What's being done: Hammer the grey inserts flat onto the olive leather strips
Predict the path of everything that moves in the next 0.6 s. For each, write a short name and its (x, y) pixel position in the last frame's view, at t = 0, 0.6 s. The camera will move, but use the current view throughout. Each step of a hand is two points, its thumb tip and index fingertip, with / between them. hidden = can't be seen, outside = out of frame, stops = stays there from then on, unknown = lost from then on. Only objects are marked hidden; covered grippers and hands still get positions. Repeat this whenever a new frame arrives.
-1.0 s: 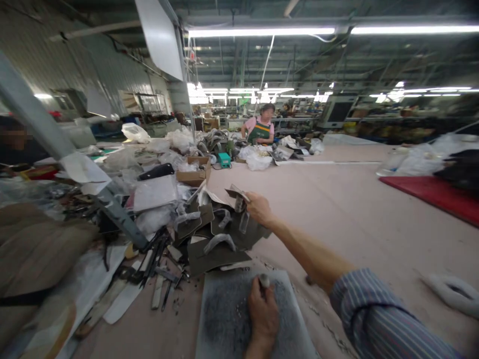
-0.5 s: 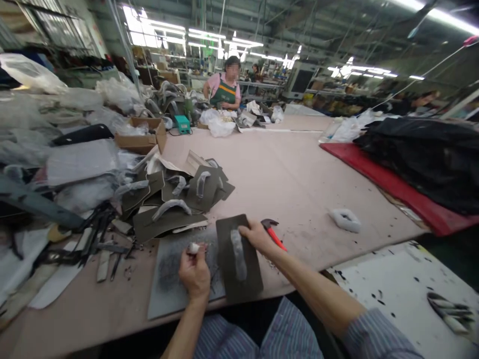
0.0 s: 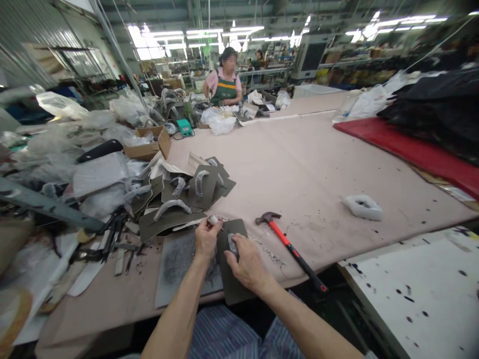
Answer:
cylindrical metal punch: (213, 220) (224, 221)
left hand: (222, 222)/(218, 219) (231, 222)/(229, 220)

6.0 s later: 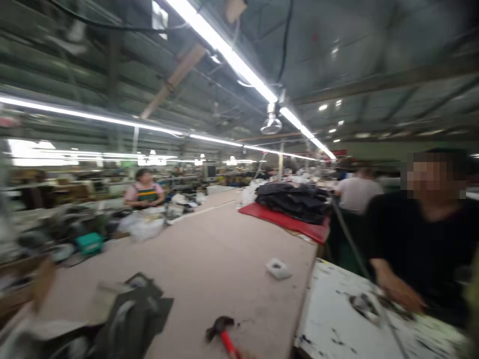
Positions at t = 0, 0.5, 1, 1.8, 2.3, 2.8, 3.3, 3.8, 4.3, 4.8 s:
claw hammer with red and black handle: (231, 348) (231, 348) (231, 348) (231, 348) (231, 348) (231, 348) (231, 348) outside outside outside

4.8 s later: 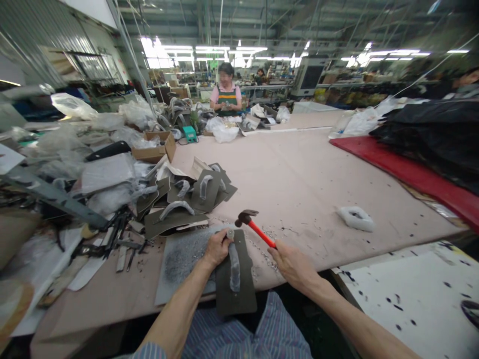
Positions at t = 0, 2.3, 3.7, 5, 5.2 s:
claw hammer with red and black handle: (268, 240) (271, 243) (271, 243) (276, 247) (275, 225)
cylindrical metal punch: (230, 235) hidden (224, 226) (234, 229) (233, 230)
olive leather panel with wrapped grey handle: (206, 189) (202, 189) (235, 266) (240, 269) (239, 269)
right hand: (271, 250)/(273, 257) (189, 203)/(187, 199) (236, 256)/(238, 239) (273, 253)/(275, 253) (271, 233)/(272, 242)

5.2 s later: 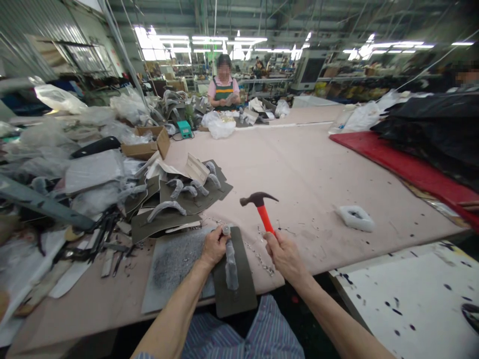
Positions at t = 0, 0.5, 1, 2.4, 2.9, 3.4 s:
claw hammer with red and black handle: (269, 227) (273, 219) (268, 242) (276, 250) (273, 250) (251, 243)
left hand: (228, 236)/(231, 234) (228, 236)/(231, 233) (228, 237)/(231, 232) (223, 234)/(221, 230) (225, 235)/(225, 233) (226, 239)/(228, 238)
right hand: (266, 236)/(267, 246) (266, 230)/(267, 240) (267, 248)/(266, 240) (244, 251)/(244, 244) (273, 256)/(273, 255) (254, 246)/(259, 252)

